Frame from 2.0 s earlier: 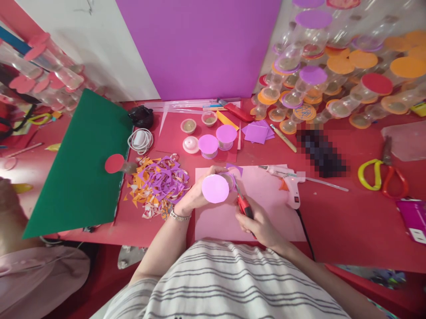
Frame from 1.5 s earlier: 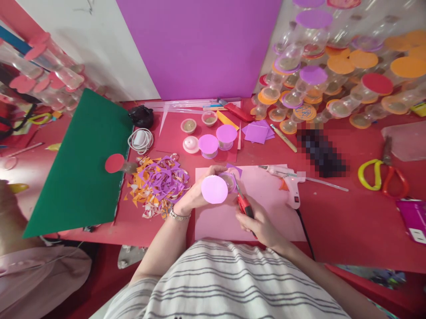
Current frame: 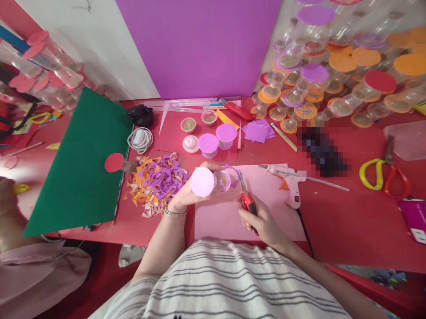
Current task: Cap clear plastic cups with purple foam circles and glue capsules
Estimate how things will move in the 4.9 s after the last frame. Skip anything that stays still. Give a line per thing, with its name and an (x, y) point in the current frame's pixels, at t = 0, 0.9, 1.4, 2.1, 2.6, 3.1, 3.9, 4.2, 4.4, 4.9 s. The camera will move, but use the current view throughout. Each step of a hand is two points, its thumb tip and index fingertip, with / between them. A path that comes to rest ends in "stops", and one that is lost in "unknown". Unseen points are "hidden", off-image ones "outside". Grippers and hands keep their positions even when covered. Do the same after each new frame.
clear plastic hourglass cup with purple foam caps: (210, 182) (247, 209) (247, 209) (245, 208) (237, 192) (236, 175) stops
red and black handled snips: (247, 201) (280, 196) (281, 197) (336, 220) (339, 217) stops
purple foam offcut: (233, 170) (234, 176) (201, 174) hidden hidden hidden hidden hidden hidden hidden
left hand: (220, 194)/(221, 171) (226, 185)/(228, 184) (194, 176)/(195, 183) (238, 217)/(241, 195) (235, 199)/(237, 189) (233, 181)/(233, 171) (232, 182)/(231, 177) stops
right hand: (237, 209)/(239, 204) (265, 202)/(263, 193) (266, 203)/(265, 194) (317, 222)/(327, 204) (328, 221)/(342, 205) (286, 205)/(296, 177) (230, 195)/(230, 170) (227, 195)/(229, 170) (238, 186)/(242, 162) (243, 182)/(253, 159)

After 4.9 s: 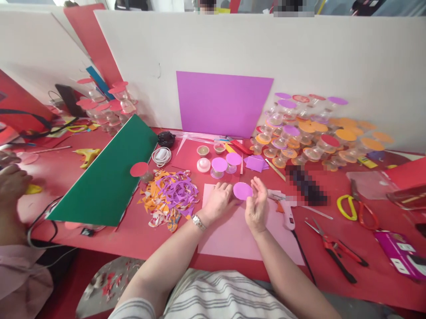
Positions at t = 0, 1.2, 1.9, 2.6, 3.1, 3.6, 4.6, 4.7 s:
left hand: (238, 200)/(234, 195) (229, 195)/(233, 192) (229, 197)/(232, 192) (226, 195)/(230, 190) (228, 196)/(228, 194) (228, 197)/(230, 192) (233, 204)/(238, 196) (235, 203)/(239, 196)
right hand: (248, 197)/(256, 179) (235, 194)/(250, 176) (235, 196)/(249, 176) (234, 195)/(249, 173) (236, 196)/(253, 175) (236, 196)/(251, 177) (235, 199)/(253, 178) (236, 200)/(252, 178)

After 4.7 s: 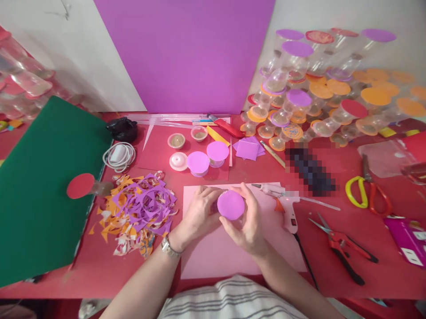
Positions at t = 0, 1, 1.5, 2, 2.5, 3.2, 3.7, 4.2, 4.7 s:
left hand: (223, 210)/(228, 201) (219, 208)/(226, 202) (218, 208)/(224, 204) (220, 207)/(223, 203) (217, 208)/(223, 203) (220, 207)/(221, 203) (216, 208)/(223, 200) stops
right hand: (222, 214)/(243, 184) (221, 216)/(244, 185) (222, 217)/(237, 185) (271, 188)/(268, 169) (286, 125)/(280, 119) (257, 178)/(252, 161) (211, 218)/(229, 182) (222, 208)/(237, 181) (222, 207)/(240, 179)

